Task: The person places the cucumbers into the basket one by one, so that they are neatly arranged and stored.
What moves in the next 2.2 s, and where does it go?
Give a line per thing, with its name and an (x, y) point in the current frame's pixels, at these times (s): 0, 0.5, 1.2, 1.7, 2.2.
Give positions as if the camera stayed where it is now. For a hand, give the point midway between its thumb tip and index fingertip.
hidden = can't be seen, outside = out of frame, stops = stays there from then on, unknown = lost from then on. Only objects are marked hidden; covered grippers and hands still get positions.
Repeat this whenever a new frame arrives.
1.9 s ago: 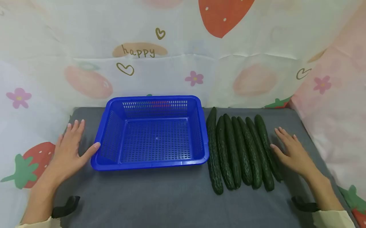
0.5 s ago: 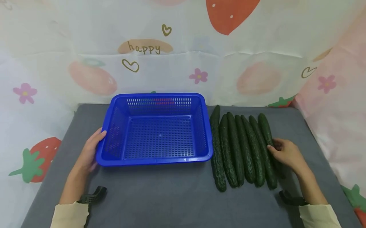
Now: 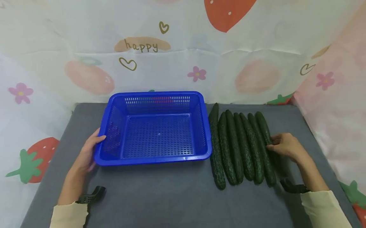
dark green cucumber: (270, 144) (273, 145) (263, 131) (241, 120) (217, 115)
right hand: (262, 141) (264, 141) (256, 130) (237, 123) (217, 123)

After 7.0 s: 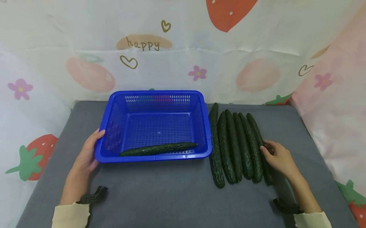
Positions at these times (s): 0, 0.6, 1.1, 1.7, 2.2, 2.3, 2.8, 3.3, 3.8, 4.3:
slender dark green cucumber: (261, 149) (263, 150) (270, 149) (270, 149) (259, 139) (255, 138) (236, 128) (219, 117) (201, 110) (180, 108)
right hand: (255, 142) (256, 147) (262, 146) (261, 146) (253, 139) (250, 139) (234, 134) (221, 127) (206, 121) (191, 118)

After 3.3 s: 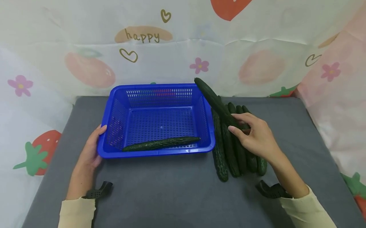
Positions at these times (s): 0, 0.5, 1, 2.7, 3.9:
slender dark green cucumber: (222, 111) (203, 104) (182, 103) (162, 132) (162, 132)
right hand: (224, 121) (209, 115) (193, 112) (177, 113) (209, 114)

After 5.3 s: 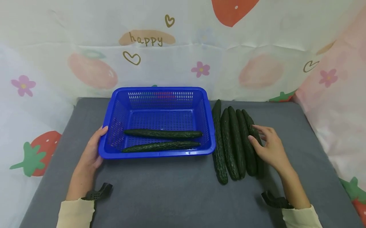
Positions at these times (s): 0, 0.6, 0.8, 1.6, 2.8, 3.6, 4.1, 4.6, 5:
thick dark green cucumber: (257, 142) (257, 142) (257, 142) (259, 144) (258, 146) (265, 130) (257, 127) (229, 120) (205, 116)
right hand: (244, 130) (249, 132) (249, 133) (249, 141) (251, 142) (257, 131) (250, 130) (230, 129) (212, 127)

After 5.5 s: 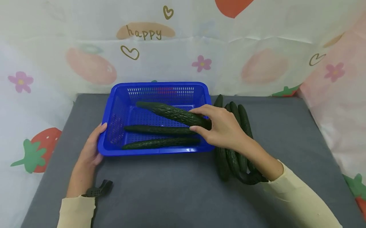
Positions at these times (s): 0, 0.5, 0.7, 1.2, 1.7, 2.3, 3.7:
thick dark green cucumber: (174, 114) (160, 118) (161, 121) (154, 124) (163, 138) stops
right hand: (188, 121) (172, 120) (171, 121) (163, 121) (170, 117) (185, 117) (223, 123)

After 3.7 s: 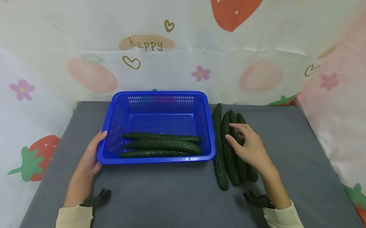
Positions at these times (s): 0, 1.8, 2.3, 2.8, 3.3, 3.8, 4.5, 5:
dark green cucumber: (248, 147) (248, 147) (248, 147) (253, 149) (256, 152) (262, 148) (256, 130) (240, 115)
right hand: (222, 130) (239, 135) (240, 139) (241, 142) (242, 143) (247, 141) (239, 128) (227, 118)

